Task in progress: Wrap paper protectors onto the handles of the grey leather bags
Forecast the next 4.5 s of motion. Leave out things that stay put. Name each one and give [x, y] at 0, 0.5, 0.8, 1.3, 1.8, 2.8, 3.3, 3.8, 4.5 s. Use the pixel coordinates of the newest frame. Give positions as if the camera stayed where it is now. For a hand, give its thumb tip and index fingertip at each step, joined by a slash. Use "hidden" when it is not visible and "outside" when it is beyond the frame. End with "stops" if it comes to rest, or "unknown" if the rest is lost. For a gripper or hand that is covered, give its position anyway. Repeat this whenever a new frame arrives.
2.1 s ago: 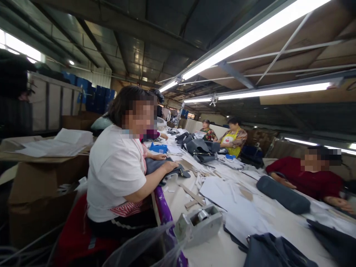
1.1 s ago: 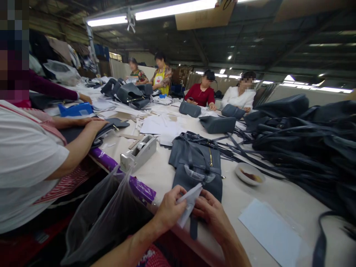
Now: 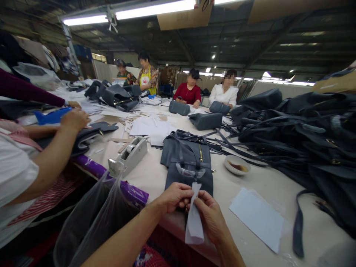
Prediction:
white paper protector: [194, 215] [195, 207] [195, 207] [200, 208] [197, 205] [193, 208] [204, 209] [197, 202] [189, 210]
left hand: [198, 194]/[196, 198] [201, 187]/[194, 191] [201, 186]/[193, 191] [199, 192]/[196, 192] [197, 187]/[194, 188] [195, 186]/[190, 188] [199, 185]/[194, 187] [200, 186]/[194, 189] [194, 186]/[188, 188]
right hand: [191, 195]/[192, 195] [190, 221]/[192, 214] [206, 206]/[206, 210] [201, 197]/[200, 203] [203, 198]/[204, 198] [198, 186]/[205, 182] [206, 232]/[211, 224] [201, 197]/[199, 189] [192, 183]/[200, 176]

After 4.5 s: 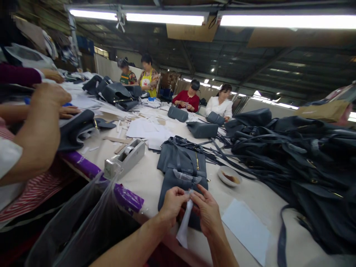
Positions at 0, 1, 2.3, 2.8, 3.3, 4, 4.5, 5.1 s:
white paper protector: [186, 220] [182, 212] [183, 214] [182, 212] [181, 210] [182, 215] [179, 217] [182, 211]
off-white tape dispenser: outside outside [312, 248] [305, 244] stops
left hand: [192, 195]/[185, 197] [194, 193]/[189, 199] [196, 195]/[190, 203] [195, 194]/[189, 202] [193, 192]/[188, 201] [195, 195]/[189, 203] [189, 198]/[187, 201] [186, 198]/[184, 194]
right hand: [191, 193]/[197, 186] [193, 190]/[196, 182] outside [258, 254]/[251, 249] unknown

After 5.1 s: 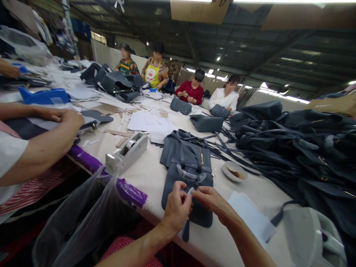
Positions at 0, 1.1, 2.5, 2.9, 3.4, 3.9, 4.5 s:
white paper protector: [186, 208] [183, 219] [182, 221] [180, 216] [178, 217] [180, 214] [189, 211]
left hand: [191, 194]/[189, 190] [193, 196]/[182, 192] [191, 194]/[182, 193] [189, 196]/[183, 193] [188, 194]/[183, 192] [189, 197]/[182, 194] [178, 194]/[175, 196]
right hand: [190, 191]/[201, 200] [195, 194]/[192, 187] [195, 201]/[197, 194] [190, 198]/[190, 205] [187, 198]/[190, 207] [189, 193]/[189, 187] [200, 183]/[196, 173]

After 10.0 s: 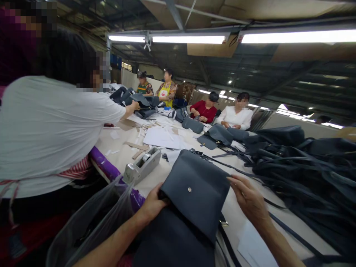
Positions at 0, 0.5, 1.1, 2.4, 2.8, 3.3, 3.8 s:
grey leather bag with open flap and gold snap: [190, 200] [193, 203] [194, 199] [196, 204] stops
left hand: [175, 200]/[173, 184] [162, 207]/[171, 195] [175, 206]/[186, 197] [194, 183]/[194, 187] [194, 196]/[198, 196] [195, 197]/[192, 199] [195, 194]/[192, 202]
right hand: [232, 183]/[227, 179] [201, 236]/[192, 234] [203, 199]/[200, 194] [203, 211]/[199, 201] [205, 211]/[201, 204] stops

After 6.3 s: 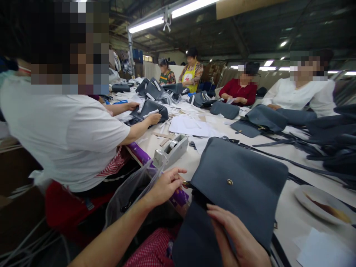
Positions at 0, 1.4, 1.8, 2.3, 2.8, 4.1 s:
grey leather bag with open flap and gold snap: [234, 193] [239, 194] [240, 194] [240, 196] [240, 196] [242, 193]
left hand: [185, 183]/[188, 173] [191, 184]/[185, 193] [192, 183]/[190, 192] [195, 183]/[189, 187] [195, 184]/[190, 187] [194, 174]/[190, 182]
right hand: [212, 227]/[205, 215] [193, 187]/[189, 190] [194, 186]/[190, 190] [195, 187]/[190, 193] [194, 185]/[192, 192] [198, 183]/[194, 189]

